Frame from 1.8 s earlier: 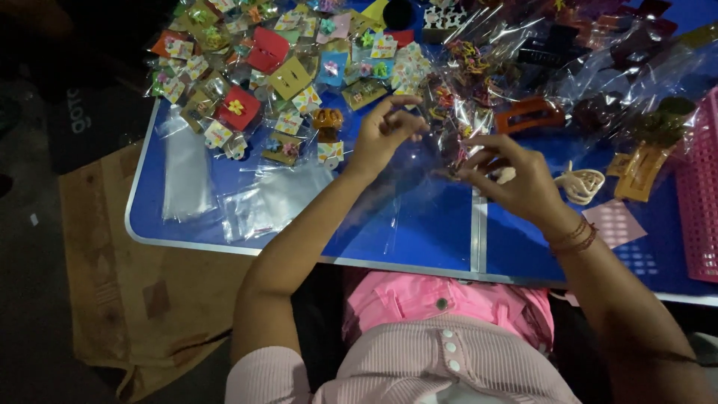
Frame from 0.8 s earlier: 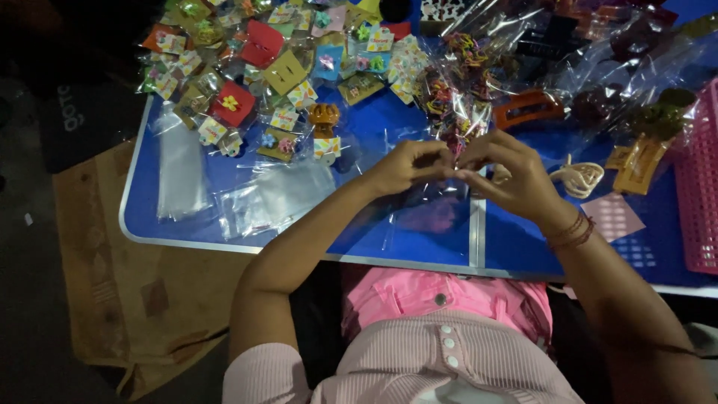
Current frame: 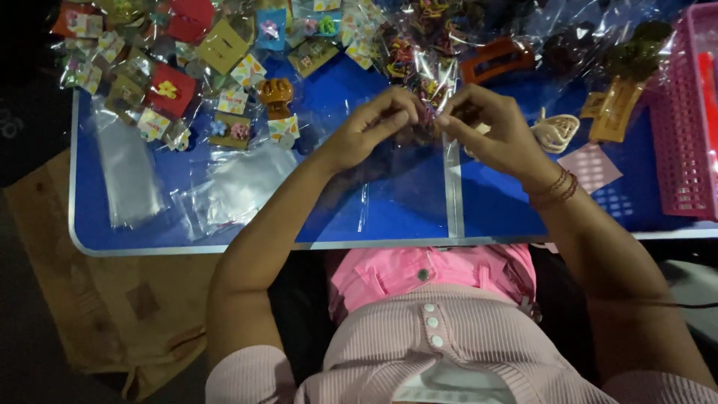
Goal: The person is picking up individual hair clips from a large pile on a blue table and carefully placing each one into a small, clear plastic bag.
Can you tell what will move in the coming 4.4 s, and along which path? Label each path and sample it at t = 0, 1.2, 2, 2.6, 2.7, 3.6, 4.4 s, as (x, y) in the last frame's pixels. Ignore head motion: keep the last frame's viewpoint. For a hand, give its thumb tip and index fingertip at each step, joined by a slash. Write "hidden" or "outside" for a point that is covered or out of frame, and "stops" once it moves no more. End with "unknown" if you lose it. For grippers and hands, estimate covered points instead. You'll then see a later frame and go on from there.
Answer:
clear plastic bag: hidden (344, 162) (344, 162) (344, 162) (344, 162) (344, 162) (369, 152)
left hand: (405, 114)/(415, 115) (68, 207)/(47, 206) (275, 203)/(250, 159) (246, 201)/(236, 164) (274, 216)/(260, 170) (337, 221)/(336, 207) (339, 160)/(350, 149)
right hand: (439, 119)/(442, 116) (382, 229)/(354, 214) (390, 191)/(372, 158) (381, 209)/(362, 185) (382, 211)/(362, 189) (401, 165)/(406, 160) (414, 178)/(401, 148)

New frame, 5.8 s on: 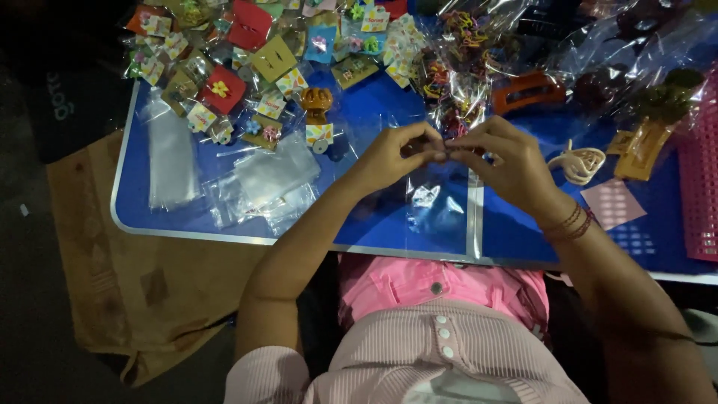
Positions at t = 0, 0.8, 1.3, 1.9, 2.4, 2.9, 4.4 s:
cream claw hair clip: (508, 163) (508, 163) (505, 168) (463, 155) (466, 148) (456, 143) (461, 158)
clear plastic bag: (435, 191) (427, 170) (441, 168) (449, 188) (450, 187) (445, 193) (440, 183)
left hand: (445, 157)/(445, 149) (427, 134)/(426, 143) (425, 147)/(420, 161) (459, 185)/(444, 182) (459, 190)/(449, 181) (451, 179)/(438, 168) (448, 174)/(454, 144)
right hand: (454, 152)/(452, 142) (506, 105)/(510, 102) (495, 158)/(493, 150) (463, 153)/(479, 152) (473, 137)/(488, 141) (456, 150)/(476, 143) (451, 151)/(468, 134)

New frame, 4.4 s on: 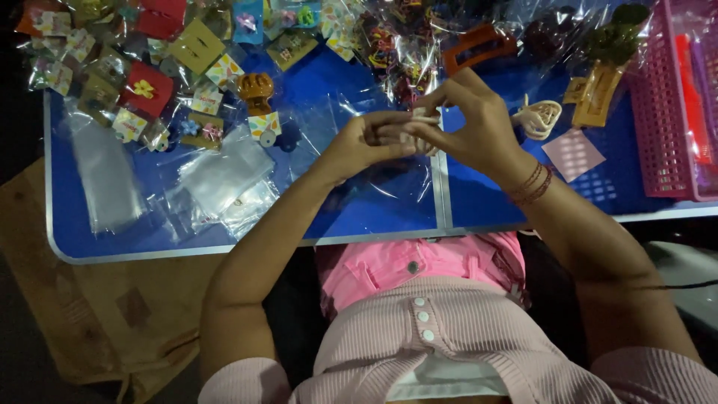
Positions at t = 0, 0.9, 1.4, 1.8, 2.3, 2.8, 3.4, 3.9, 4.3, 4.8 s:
cream claw hair clip: (420, 132) (395, 142) (391, 152) (398, 158) (398, 152) (394, 149) (385, 145) (388, 138) (393, 137) (396, 122)
clear plastic bag: (402, 163) (394, 151) (391, 151) (397, 152) (399, 148) (397, 145) (391, 137) (396, 128) (400, 119) (402, 104)
left hand: (409, 152)/(412, 118) (401, 138)/(397, 87) (401, 135)/(396, 84) (403, 148)/(409, 100) (406, 154)/(415, 108) (400, 143)/(400, 123) (395, 133)/(382, 116) (399, 128)/(390, 112) (400, 130)/(385, 104) (359, 106)/(381, 79)
right hand: (408, 127)/(423, 106) (400, 145)/(406, 126) (401, 141)/(407, 134) (410, 129)/(410, 126) (415, 130)/(418, 126) (416, 129)/(421, 122) (406, 139)/(415, 102) (409, 124)/(416, 113) (405, 140)/(412, 124) (420, 108)/(423, 87)

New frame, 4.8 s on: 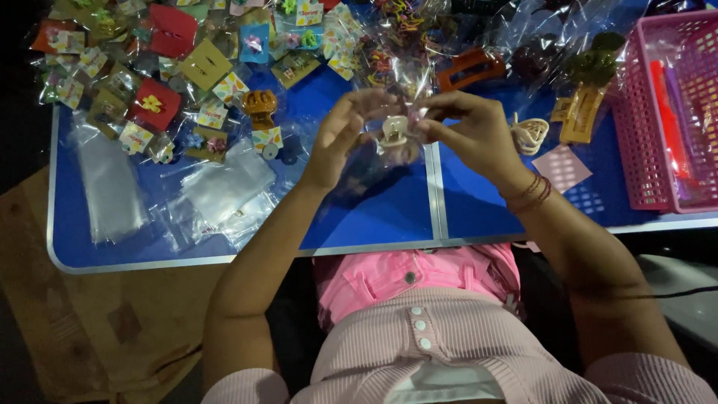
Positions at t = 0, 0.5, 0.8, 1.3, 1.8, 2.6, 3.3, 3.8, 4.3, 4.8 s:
cream claw hair clip: (394, 135) (394, 136) (386, 135) (388, 130) (386, 134) (414, 125) hidden hidden hidden hidden
clear plastic bag: (399, 118) (400, 116) (395, 115) (399, 113) (398, 114) (417, 107) hidden hidden hidden hidden
left hand: (359, 119)/(379, 95) (369, 107)/(375, 104) (357, 101)/(364, 101) (396, 150)/(389, 101) (397, 145)/(389, 112) (398, 140)/(390, 99) (384, 128)/(378, 107) (362, 115)/(359, 104) (247, 153)/(235, 136) (297, 201)/(279, 172)
right hand: (416, 122)/(419, 103) (419, 123)/(421, 109) (412, 130)/(415, 122) (415, 131)/(420, 123) (417, 131)/(418, 121) (456, 95)/(455, 89) (591, 22)/outside (565, 26)/(574, 10) (426, 122)/(421, 126) (428, 121)/(420, 122)

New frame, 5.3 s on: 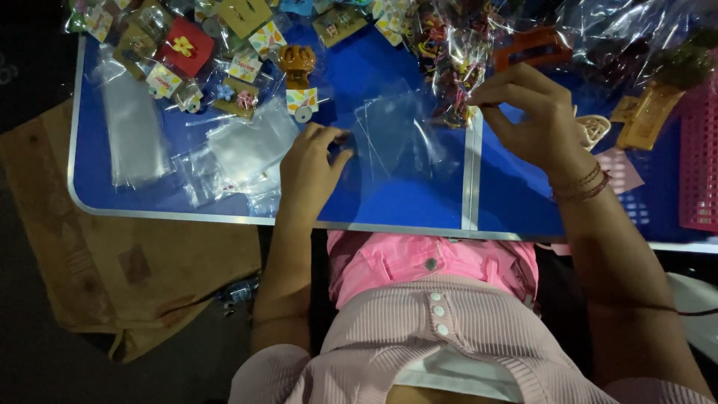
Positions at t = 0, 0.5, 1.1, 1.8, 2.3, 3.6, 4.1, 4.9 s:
clear plastic bag: (387, 135) (387, 135) (387, 135) (387, 135) (387, 135) (354, 138) (284, 136) hidden
left hand: (349, 152)/(346, 136) (349, 146)/(339, 128) (340, 150)/(339, 136) (296, 151)/(272, 119) (387, 176)/(357, 142) (366, 130)/(354, 117) (271, 104)/(254, 86) (287, 171)/(248, 136)
right hand: (477, 100)/(471, 99) (466, 140)/(466, 129) (458, 149)/(454, 135) (457, 131)/(451, 121) (454, 137)/(450, 121) (428, 165)/(427, 151) (430, 169)/(427, 154) (435, 161)/(429, 146)

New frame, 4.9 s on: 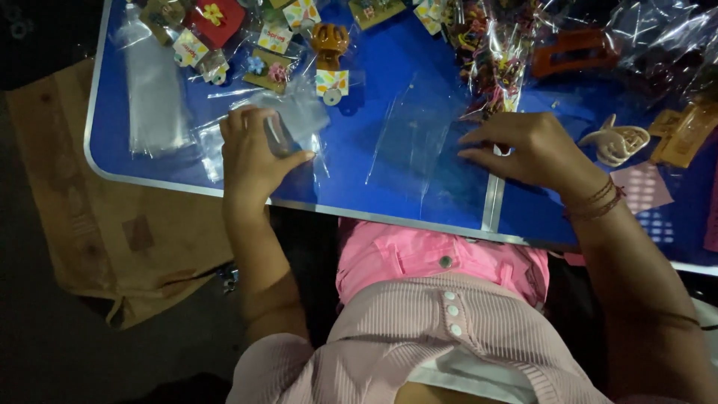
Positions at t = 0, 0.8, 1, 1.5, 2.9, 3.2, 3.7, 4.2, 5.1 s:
stack of small clear plastic bags: (269, 129) (261, 93) (259, 91) (242, 85) (251, 85) (237, 80) (225, 90) (236, 90) (263, 146)
clear plastic bag: hidden hidden hidden (306, 142) (335, 116) (361, 99) (378, 105) (378, 105) hidden
clear plastic bag: hidden hidden hidden hidden hidden (292, 143) (292, 143) (285, 144) (432, 136)
left hand: (309, 156)/(272, 117) (242, 118)/(246, 113) (240, 117)/(247, 117) (223, 117)/(227, 116) (232, 106)/(230, 100) (209, 106)/(208, 99) (196, 106)/(196, 101) (204, 109)/(208, 104) (431, 92)/(443, 66)
right hand: (464, 160)/(460, 144) (422, 186)/(422, 185) (367, 207)/(364, 191) (321, 202)/(309, 174) (355, 124)/(356, 123) (345, 171)/(332, 142) (334, 183)/(334, 167) (307, 156)/(312, 163) (467, 135)/(459, 123)

